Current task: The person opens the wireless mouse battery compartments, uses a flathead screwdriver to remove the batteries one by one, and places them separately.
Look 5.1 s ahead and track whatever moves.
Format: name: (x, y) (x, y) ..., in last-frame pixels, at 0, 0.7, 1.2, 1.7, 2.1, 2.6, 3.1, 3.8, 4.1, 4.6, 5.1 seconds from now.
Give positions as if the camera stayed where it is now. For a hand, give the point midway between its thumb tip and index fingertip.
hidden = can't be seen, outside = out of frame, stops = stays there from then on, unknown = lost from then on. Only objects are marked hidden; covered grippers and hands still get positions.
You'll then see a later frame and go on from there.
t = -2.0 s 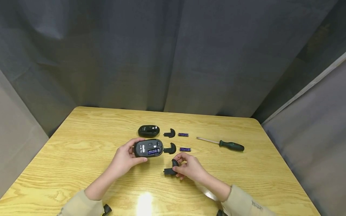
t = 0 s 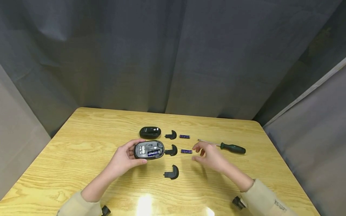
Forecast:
green-handled flathead screwdriver: (222, 146) (222, 146) (222, 146) (222, 146) (222, 145) (221, 143) (222, 141) (218, 137) (214, 138) (208, 141) (202, 149)
right hand: (197, 153) (221, 144) (226, 144) (227, 146) (226, 146) (226, 144) (227, 142) (224, 139) (221, 140) (216, 144) (210, 151)

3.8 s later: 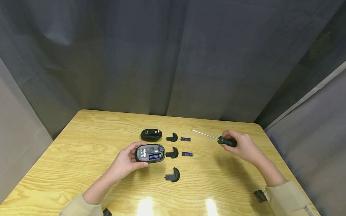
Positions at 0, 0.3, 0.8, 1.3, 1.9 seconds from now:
green-handled flathead screwdriver: (219, 139) (216, 140) (209, 144) (203, 151) (196, 155)
right hand: (226, 141) (223, 142) (217, 146) (211, 153) (206, 156)

